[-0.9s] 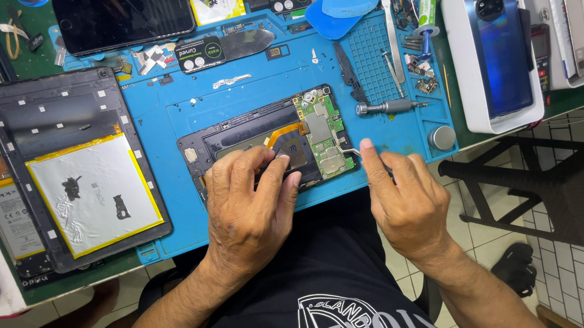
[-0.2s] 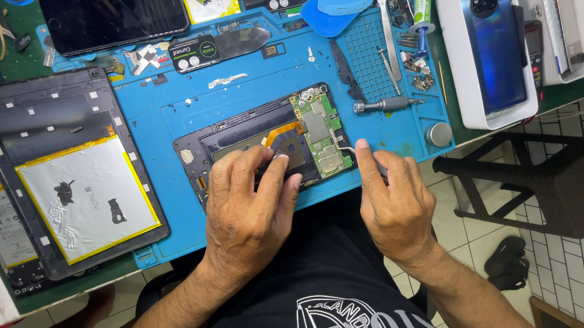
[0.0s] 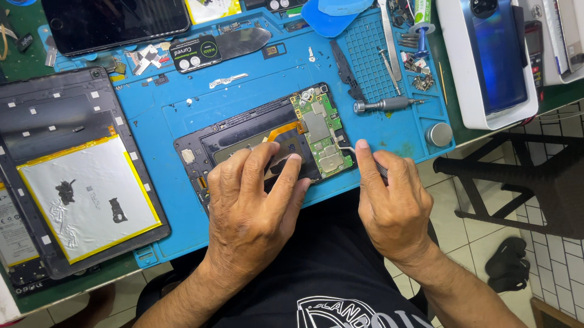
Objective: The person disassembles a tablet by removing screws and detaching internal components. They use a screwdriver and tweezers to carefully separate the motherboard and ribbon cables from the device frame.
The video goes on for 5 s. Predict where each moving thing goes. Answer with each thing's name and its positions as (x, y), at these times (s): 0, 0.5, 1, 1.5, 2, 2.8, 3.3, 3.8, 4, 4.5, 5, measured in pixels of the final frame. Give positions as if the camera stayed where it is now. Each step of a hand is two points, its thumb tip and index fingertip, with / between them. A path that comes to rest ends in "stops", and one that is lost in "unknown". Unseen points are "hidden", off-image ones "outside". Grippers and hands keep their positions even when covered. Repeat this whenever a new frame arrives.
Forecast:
curved metal tweezers: (360, 154) (363, 155) (358, 147) (354, 142) (351, 141) (351, 140) (349, 140) stops
right hand: (378, 156)/(361, 142) (381, 156)/(366, 143) (365, 150)/(354, 137) (364, 146)/(350, 133) (362, 149)/(346, 132) (362, 145)/(349, 131) (365, 148)/(348, 131) (365, 146)/(346, 131) (365, 146)/(346, 133) (361, 145)/(345, 133) (360, 146)/(345, 132)

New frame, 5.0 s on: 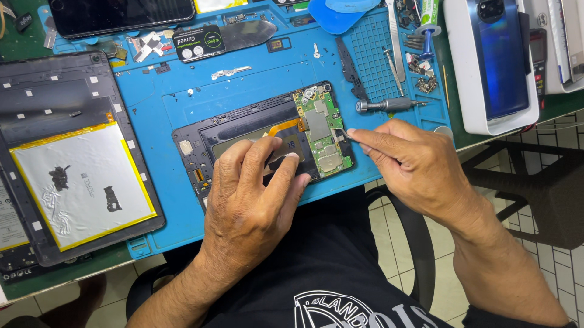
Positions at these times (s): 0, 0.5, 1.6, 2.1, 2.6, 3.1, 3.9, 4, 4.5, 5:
curved metal tweezers: (349, 138) (349, 139) (329, 141) (327, 141) (341, 141) (341, 133) (343, 139) (345, 138) (348, 140) (373, 117)
left hand: (303, 170)/(290, 156) (302, 170)/(289, 156) (297, 177)/(278, 169) (292, 174)/(275, 152) (291, 173)/(273, 157) (328, 196)/(307, 142) (343, 200)/(321, 139) (343, 199)/(321, 139) (342, 199)/(318, 143) (340, 196)/(318, 139)
right hand: (363, 145)/(349, 131) (363, 148)/(350, 132) (341, 142)/(353, 133) (333, 128)/(342, 131) (343, 131)/(341, 132) (342, 134)/(340, 132) (346, 136)/(346, 138) (348, 137)/(347, 140) (350, 140)/(350, 143) (361, 137)/(358, 117)

